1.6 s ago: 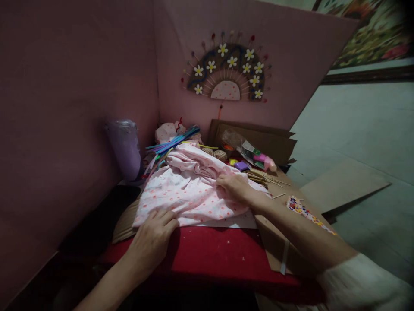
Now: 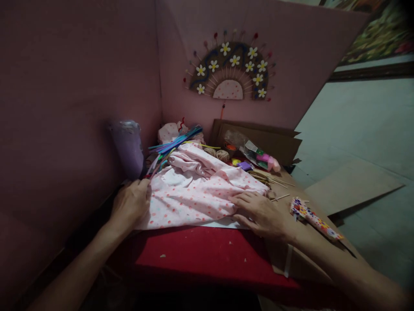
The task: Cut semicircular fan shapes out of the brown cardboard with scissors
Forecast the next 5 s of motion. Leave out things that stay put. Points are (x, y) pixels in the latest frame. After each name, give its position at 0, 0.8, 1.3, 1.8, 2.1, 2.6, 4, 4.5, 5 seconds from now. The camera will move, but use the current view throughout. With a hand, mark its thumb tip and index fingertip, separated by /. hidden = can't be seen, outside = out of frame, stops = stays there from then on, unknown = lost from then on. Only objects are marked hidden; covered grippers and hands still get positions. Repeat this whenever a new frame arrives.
pink polka-dot cloth: (202, 190) (199, 189) (200, 188) (201, 189) (200, 189) (202, 188) (208, 181) (208, 181) (206, 186)
brown cardboard semicircle: (127, 223) (127, 223) (127, 223) (127, 223) (127, 223) hidden (154, 210) (152, 208) (148, 205)
left hand: (146, 189)/(149, 187) (211, 230)/(215, 222) (198, 231)/(195, 233) (156, 222)/(154, 216) (197, 248)/(196, 218) (137, 220)/(147, 210) (154, 218)/(154, 201) unknown
right hand: (238, 214)/(228, 205) (231, 212)/(225, 213) (233, 222)/(223, 222) (210, 225)/(215, 228) (203, 245)/(199, 209) (181, 227)/(179, 222) (181, 190)/(184, 203) (184, 188)/(189, 200) (180, 253)/(179, 235)

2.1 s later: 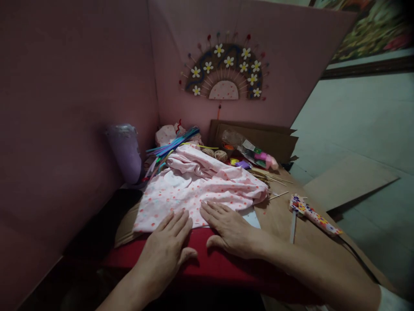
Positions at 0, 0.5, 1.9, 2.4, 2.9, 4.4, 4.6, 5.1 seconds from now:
pink polka-dot cloth: (199, 190) (201, 189) (207, 182) (207, 181) (205, 186) (204, 181) (201, 180) (202, 184)
brown cardboard semicircle: (127, 227) hidden (154, 213) (151, 211) (147, 209) (196, 205) (196, 205) (196, 210)
left hand: (198, 250)/(196, 219) (137, 225)/(147, 214) (154, 221)/(153, 205) unknown
right hand: (204, 247)/(199, 210) (182, 230)/(179, 224) (180, 192)/(184, 205) (183, 190)/(188, 202) (181, 256)/(180, 237) unknown

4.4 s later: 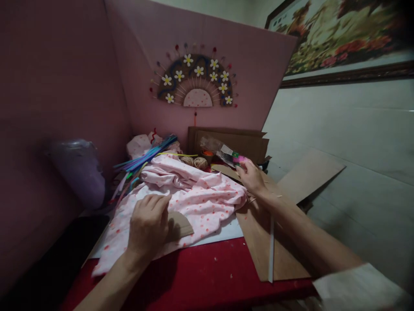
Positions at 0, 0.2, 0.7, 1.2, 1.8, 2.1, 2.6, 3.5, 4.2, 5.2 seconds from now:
pink polka-dot cloth: (181, 197) (178, 195) (180, 199) (180, 199) (180, 199) (180, 199) (180, 199) (179, 199) (192, 191) (198, 191)
brown cardboard semicircle: (173, 226) (173, 226) (176, 229) (177, 233) (146, 242) (142, 242) (144, 241) (156, 235) (175, 224) (190, 222)
left hand: (168, 207)/(174, 202) (173, 213)/(178, 212) (179, 238)/(183, 219) (187, 244)/(187, 223) (143, 264)/(146, 255) (161, 265)/(166, 261) (133, 277)/(138, 266) (145, 249)/(148, 236) (170, 233)/(171, 224) (185, 230)/(185, 220)

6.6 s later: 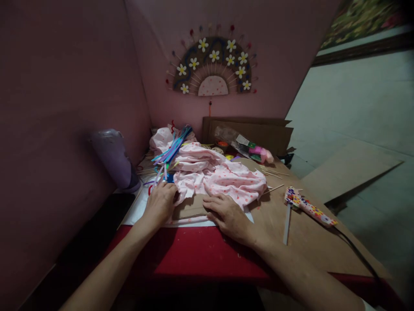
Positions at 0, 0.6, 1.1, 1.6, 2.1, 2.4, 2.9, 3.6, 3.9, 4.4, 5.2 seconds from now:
pink polka-dot cloth: (213, 177) (214, 176) (213, 177) (214, 177) (213, 177) (213, 176) (213, 176) (214, 183) (212, 183) (211, 185) (210, 188)
brown cardboard semicircle: (192, 206) (193, 209) (193, 209) (194, 208) (193, 206) (193, 205) (203, 203) (192, 184) (186, 181) (195, 163) (190, 166)
left hand: (175, 196)/(180, 194) (176, 192)/(182, 193) (174, 203)/(177, 211) (177, 207)/(186, 206) (172, 188)/(175, 191) (180, 195)/(184, 198) (198, 214)/(200, 206) (192, 196)/(189, 180) (187, 189)/(182, 173) (194, 169)/(196, 159) (182, 214)/(186, 220)
right hand: (207, 214)/(201, 208) (207, 215)/(201, 207) (207, 214)/(201, 208) (207, 214)/(200, 207) (208, 214)/(201, 209) (208, 215)/(201, 208) (220, 196)/(216, 200) (221, 198)/(217, 197) (214, 210)/(216, 209) (212, 211)/(216, 210) (228, 199)/(225, 201)

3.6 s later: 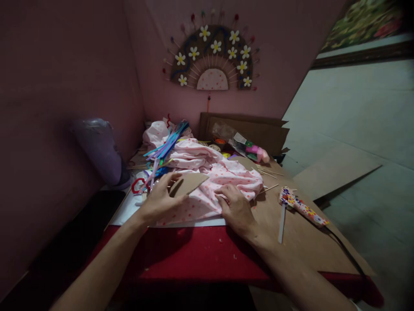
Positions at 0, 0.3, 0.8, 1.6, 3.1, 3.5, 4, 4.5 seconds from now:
pink polka-dot cloth: (210, 181) (208, 182) (207, 184) (206, 187) (204, 190) (205, 190) (205, 192) (206, 195)
brown cardboard semicircle: (188, 183) (183, 180) (191, 161) (186, 167) stops
left hand: (188, 196)/(185, 178) (182, 188)/(178, 171) (190, 166)/(192, 156) (177, 214)/(181, 221) (168, 221)/(166, 227) (165, 220)/(162, 229) (166, 223)/(164, 231) (160, 238)/(166, 250)
right hand: (217, 197)/(213, 196) (210, 209)/(212, 209) (208, 211)/(212, 209) (225, 199)/(222, 201) (236, 202)/(237, 205) (252, 208)/(247, 208) (254, 215)/(248, 216) (251, 218)/(246, 222)

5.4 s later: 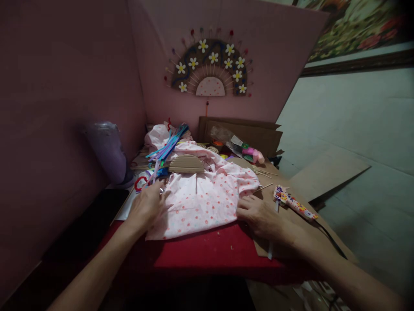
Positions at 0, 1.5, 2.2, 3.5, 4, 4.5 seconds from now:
left hand: (167, 190)/(164, 191) (162, 206)/(159, 202) (165, 201)/(158, 192) (156, 203)/(151, 197) (186, 240)/(193, 223) (175, 246)/(176, 241)
right hand: (244, 217)/(242, 221) (211, 214)/(209, 212) (168, 196)/(165, 192) (160, 191)/(152, 187) (205, 238)/(195, 216) (233, 218)/(225, 215)

